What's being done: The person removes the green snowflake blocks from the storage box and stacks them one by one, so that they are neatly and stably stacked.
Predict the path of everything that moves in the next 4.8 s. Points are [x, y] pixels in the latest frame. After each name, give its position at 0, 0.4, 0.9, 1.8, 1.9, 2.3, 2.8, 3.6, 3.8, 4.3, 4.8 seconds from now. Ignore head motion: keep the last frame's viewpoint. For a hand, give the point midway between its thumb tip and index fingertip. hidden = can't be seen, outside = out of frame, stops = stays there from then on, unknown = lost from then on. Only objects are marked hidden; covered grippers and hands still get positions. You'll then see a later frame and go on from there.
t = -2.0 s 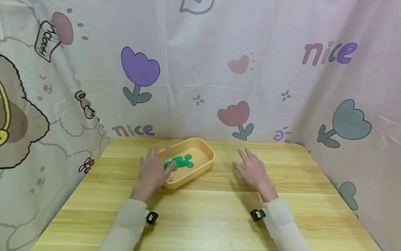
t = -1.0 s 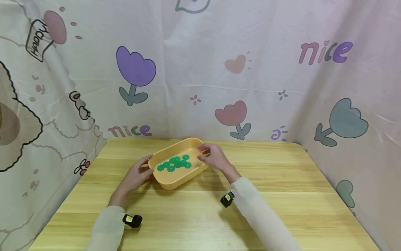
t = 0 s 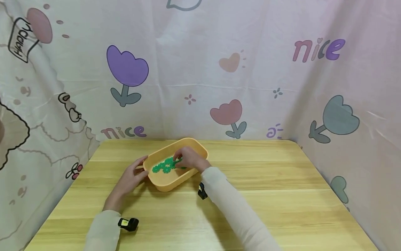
green snowflake block: hidden hidden hidden hidden hidden hidden hidden [182, 159] [190, 160] [215, 164] [230, 169]
right hand: [170, 165] [168, 167] [168, 167] [166, 172] [166, 171] [166, 171] [168, 171] [174, 163] [183, 163] [208, 168] [224, 173]

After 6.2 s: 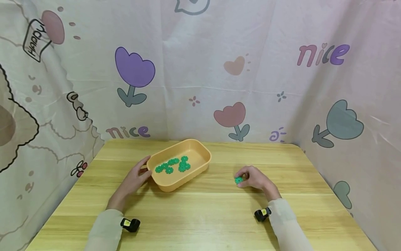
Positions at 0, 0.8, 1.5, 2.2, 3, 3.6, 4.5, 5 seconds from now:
right hand: [233, 183] [230, 175] [194, 158] [178, 168] [176, 169] [175, 169] [173, 171] [174, 173]

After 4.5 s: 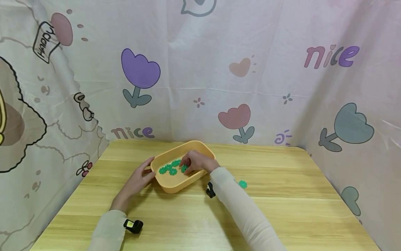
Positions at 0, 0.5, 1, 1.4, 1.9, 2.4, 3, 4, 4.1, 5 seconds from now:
green snowflake block: [184, 169] [185, 170] [185, 170] [184, 170] [183, 164] [200, 161] [227, 168] [245, 178] [245, 179] [244, 183]
right hand: [177, 172] [178, 174] [178, 174] [177, 173] [177, 167] [194, 165] [221, 172] [240, 182] [240, 183] [239, 186]

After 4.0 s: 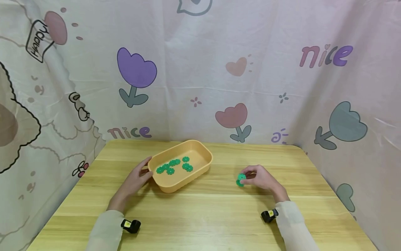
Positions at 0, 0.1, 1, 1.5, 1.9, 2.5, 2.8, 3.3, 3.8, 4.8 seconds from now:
right hand: [237, 181] [237, 182] [236, 184] [236, 184] [236, 184] [236, 185] [236, 184] [237, 183] [237, 179] [191, 161]

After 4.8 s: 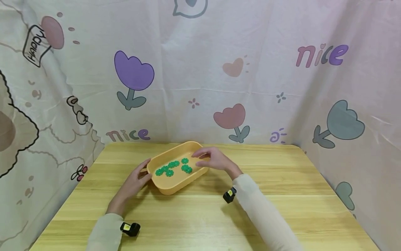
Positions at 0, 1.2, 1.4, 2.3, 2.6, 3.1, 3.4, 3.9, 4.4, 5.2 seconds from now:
green snowflake block: [185, 168] [185, 168] [185, 168] [184, 167] [183, 166] [183, 167] [183, 167] [183, 168] [182, 163] [203, 162]
right hand: [190, 163] [178, 170] [178, 171] [177, 172] [177, 171] [176, 171] [175, 171] [176, 173] [177, 167] [196, 166]

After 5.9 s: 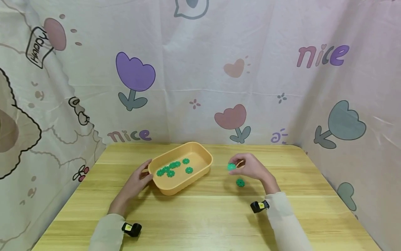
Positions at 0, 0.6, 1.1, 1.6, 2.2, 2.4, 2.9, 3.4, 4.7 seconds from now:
green snowflake block: [231, 167] [241, 173] [241, 177] [241, 179] stops
right hand: [225, 170] [235, 177] [236, 181] [236, 182] [236, 184] [235, 184] [235, 184] [235, 185] [220, 170]

